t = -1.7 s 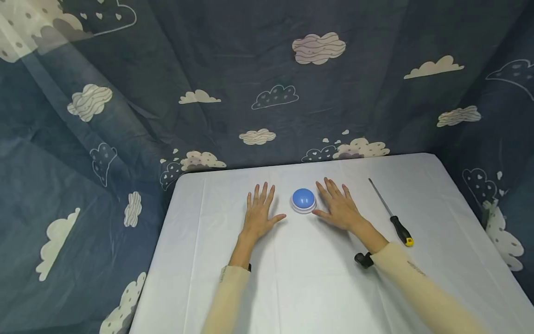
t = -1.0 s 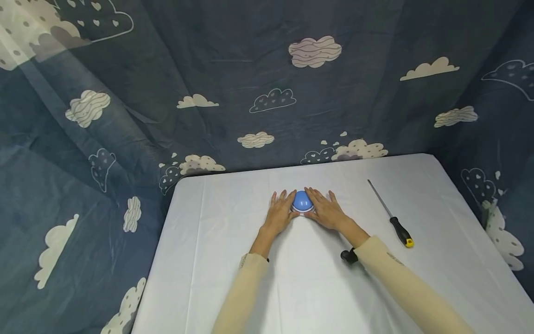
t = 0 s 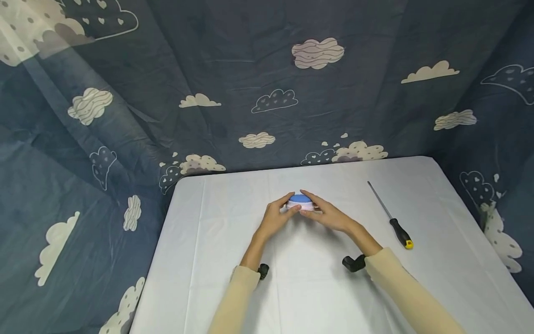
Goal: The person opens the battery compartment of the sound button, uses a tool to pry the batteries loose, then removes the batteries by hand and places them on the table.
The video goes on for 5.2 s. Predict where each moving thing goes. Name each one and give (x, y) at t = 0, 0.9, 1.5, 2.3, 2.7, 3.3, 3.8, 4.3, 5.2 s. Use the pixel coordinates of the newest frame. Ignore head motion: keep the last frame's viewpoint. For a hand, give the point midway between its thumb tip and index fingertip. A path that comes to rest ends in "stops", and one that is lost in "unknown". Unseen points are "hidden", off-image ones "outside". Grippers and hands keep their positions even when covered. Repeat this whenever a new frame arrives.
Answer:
round blue and white sound button: (300, 202) (300, 208) (299, 208) (299, 203) (303, 207) stops
white battery cover: hidden (307, 204) (308, 206) (303, 208) (306, 214) stops
left hand: (304, 198) (297, 199) (296, 197) (296, 193) (300, 199) (308, 211) stops
right hand: (309, 199) (314, 195) (315, 196) (312, 204) (314, 207) (315, 211) (318, 210) (314, 212) (315, 215)

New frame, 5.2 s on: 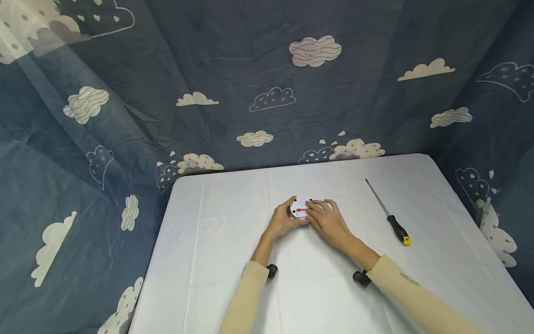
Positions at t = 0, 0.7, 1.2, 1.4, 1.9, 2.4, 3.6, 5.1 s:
white battery cover: (302, 214) (305, 213) (317, 202) (330, 194) (355, 182) stops
black and yellow screwdriver: (389, 214) (389, 214) (389, 214) (389, 214) (389, 214) hidden (410, 199) (357, 201)
right hand: (313, 213) (315, 214) (327, 204) (338, 195) (362, 182) (369, 181) (424, 209) (384, 195)

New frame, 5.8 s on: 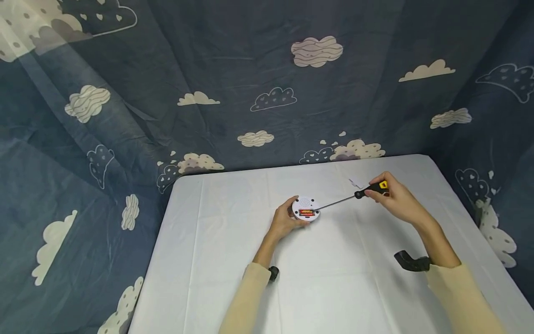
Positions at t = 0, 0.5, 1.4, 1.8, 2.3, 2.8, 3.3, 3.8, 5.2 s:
black and yellow screwdriver: (353, 197) (349, 192) (355, 200) (356, 206) (356, 210) (356, 213) (357, 209) (358, 207) (355, 202)
right hand: (374, 188) (368, 182) (380, 191) (381, 200) (382, 208) (382, 211) (383, 208) (385, 199) (379, 193)

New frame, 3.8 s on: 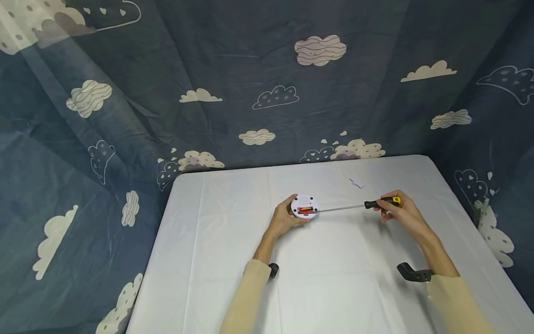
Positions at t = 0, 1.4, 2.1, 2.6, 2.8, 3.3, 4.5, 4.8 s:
black and yellow screwdriver: (359, 206) (355, 201) (351, 196) (329, 215) (334, 215) (357, 207) (360, 204) (361, 204)
right hand: (385, 199) (380, 192) (373, 187) (348, 208) (353, 209) (384, 201) (382, 195) (383, 196)

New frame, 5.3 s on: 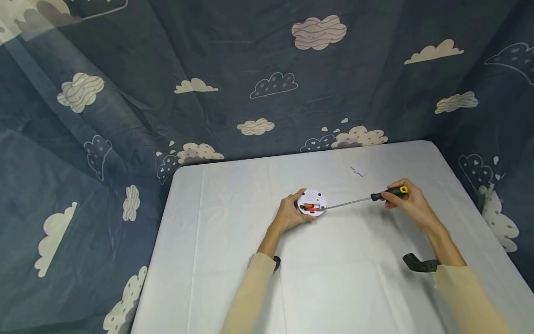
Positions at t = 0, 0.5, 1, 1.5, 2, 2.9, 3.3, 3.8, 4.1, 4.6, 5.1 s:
black and yellow screwdriver: (366, 199) (358, 210) (379, 205) (371, 198) (370, 193) (370, 206) (368, 207) (368, 210) (367, 210) (370, 213) (383, 204)
right hand: (391, 192) (382, 207) (402, 202) (392, 192) (387, 185) (393, 200) (392, 203) (391, 208) (391, 208) (394, 211) (410, 206)

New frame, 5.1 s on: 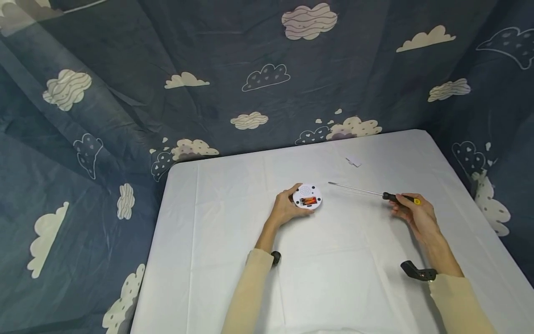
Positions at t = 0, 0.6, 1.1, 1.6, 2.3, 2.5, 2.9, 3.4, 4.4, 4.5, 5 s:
black and yellow screwdriver: (376, 194) (404, 183) (400, 187) (392, 194) stops
orange battery: (309, 199) (308, 199) (309, 199) (308, 200) (309, 199) (308, 199) (308, 200) (307, 199) (307, 199) (307, 200) (319, 192)
right hand: (404, 196) (427, 191) (418, 194) (406, 206) (383, 186) (350, 186) (323, 195) (314, 200) (311, 201) (311, 201) (324, 192)

